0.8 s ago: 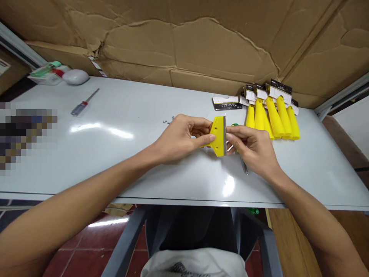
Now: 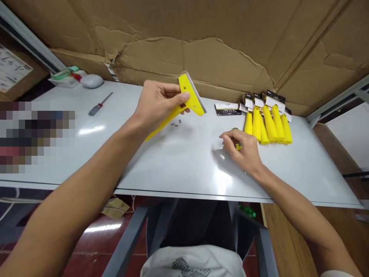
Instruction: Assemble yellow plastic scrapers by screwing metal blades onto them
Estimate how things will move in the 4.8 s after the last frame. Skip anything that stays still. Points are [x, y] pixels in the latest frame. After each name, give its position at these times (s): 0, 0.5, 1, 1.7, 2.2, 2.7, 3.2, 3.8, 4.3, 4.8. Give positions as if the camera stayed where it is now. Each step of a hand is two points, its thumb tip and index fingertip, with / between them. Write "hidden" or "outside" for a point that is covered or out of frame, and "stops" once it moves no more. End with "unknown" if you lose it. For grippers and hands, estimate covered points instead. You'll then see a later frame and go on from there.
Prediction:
yellow plastic scraper: [181, 105] [167, 97] [193, 122] [213, 140] [214, 148] [213, 145] [194, 122] [204, 139] [210, 142] [211, 144]
metal scraper blade: [195, 92] [177, 85] [204, 118] [227, 139] [228, 148] [227, 144] [209, 111] [216, 136] [223, 142] [224, 145]
small metal screw: [174, 125] [174, 125] [174, 125] [174, 125] [174, 125] [174, 125] [174, 125] [200, 132] [217, 137] [217, 139]
left hand: [200, 95]/[192, 103] [187, 83]/[172, 93] [202, 120]/[199, 123] [222, 144]/[215, 126] [223, 149]/[218, 133] [224, 146]/[217, 134] [216, 120]/[204, 113] [211, 135]/[209, 130] [220, 142]/[219, 139] [219, 143]/[221, 141]
right hand: [221, 136]/[218, 141] [178, 129]/[170, 129] [221, 143]/[216, 146] [223, 134]/[225, 131] [221, 140]/[223, 139] unknown

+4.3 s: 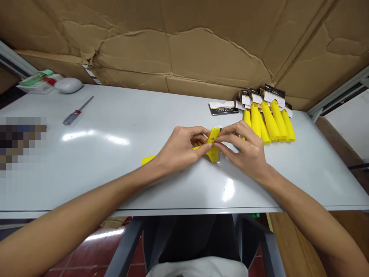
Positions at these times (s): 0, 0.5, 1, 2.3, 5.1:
yellow plastic scraper: [206, 147] [206, 149] [207, 149] [198, 138] hidden
metal scraper blade: [220, 146] [221, 150] [222, 149] [213, 134] hidden
green and yellow screwdriver: [232, 143] [232, 143] [232, 143] hidden [243, 119]
left hand: [216, 146]/[215, 143] [216, 148]/[217, 145] [217, 147]/[218, 144] [208, 133]/[199, 135] unknown
right hand: [215, 141]/[214, 144] [217, 140]/[214, 145] [212, 142]/[219, 132] [220, 130]/[217, 134] [228, 132]/[258, 85]

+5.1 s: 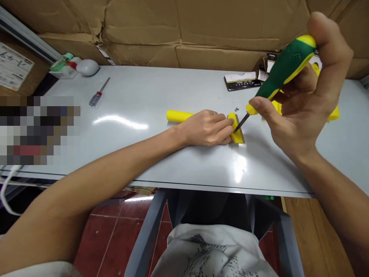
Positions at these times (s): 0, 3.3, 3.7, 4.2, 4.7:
metal scraper blade: hidden [242, 132] [246, 134] [249, 134] [239, 133]
green and yellow screwdriver: [277, 78] [285, 85] [276, 76] [278, 70] [288, 87]
right hand: [251, 102]/[309, 16] [277, 99]/[347, 30] [281, 92]/[296, 45] [278, 68]/[302, 13] [281, 74]/[267, 69]

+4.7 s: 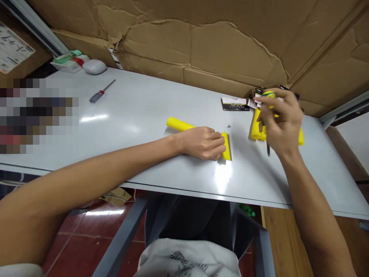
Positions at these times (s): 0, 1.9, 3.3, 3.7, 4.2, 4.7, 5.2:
yellow plastic scraper: [213, 141] [224, 126] [228, 127] stops
metal scraper blade: [229, 147] [237, 130] [240, 131] stops
green and yellow screwdriver: [268, 117] [279, 103] [260, 108] [260, 111] [260, 112] [278, 107] [263, 111]
left hand: [225, 148]/[213, 151] [213, 123]/[218, 119] [214, 124]/[220, 121] stops
right hand: [264, 107]/[254, 101] [274, 120]/[309, 82] [251, 125]/[274, 86] [248, 134]/[275, 92] [237, 131]/[273, 94] [259, 133]/[309, 87] [252, 133]/[280, 92]

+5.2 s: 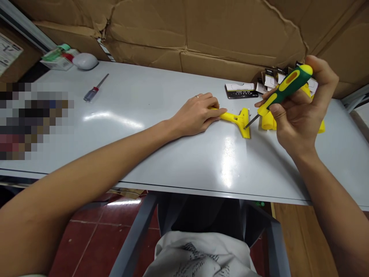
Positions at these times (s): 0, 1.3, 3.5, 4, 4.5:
green and yellow screwdriver: [281, 93] [299, 86] hidden [286, 89] [280, 93]
right hand: [265, 122]/[306, 64] [272, 111]/[327, 52] unknown

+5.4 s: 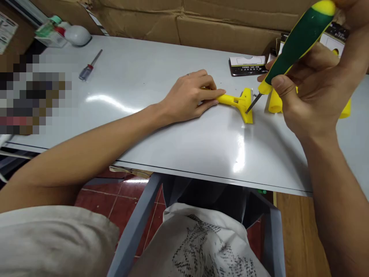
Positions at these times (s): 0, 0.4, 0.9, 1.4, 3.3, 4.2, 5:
yellow plastic scraper: [235, 102] [236, 102] [235, 104] [234, 103] [236, 104] [234, 109] [230, 97]
metal scraper blade: [253, 105] [254, 105] [253, 107] [251, 106] [253, 109] [250, 108] [248, 98]
green and yellow screwdriver: [291, 52] [301, 52] [292, 60] [307, 44] [295, 65] [296, 64] [276, 100]
left hand: [220, 101]/[225, 97] [223, 103]/[226, 99] [220, 104]/[224, 99] [219, 102]/[222, 99] [223, 101]/[227, 97] [220, 110]/[216, 113] [214, 99]/[211, 94]
right hand: [273, 72]/outside [264, 75]/[341, 3] [246, 113]/[329, 2] [265, 94]/outside [269, 129]/[332, 5] [270, 87]/[335, 3] [269, 85]/[278, 66]

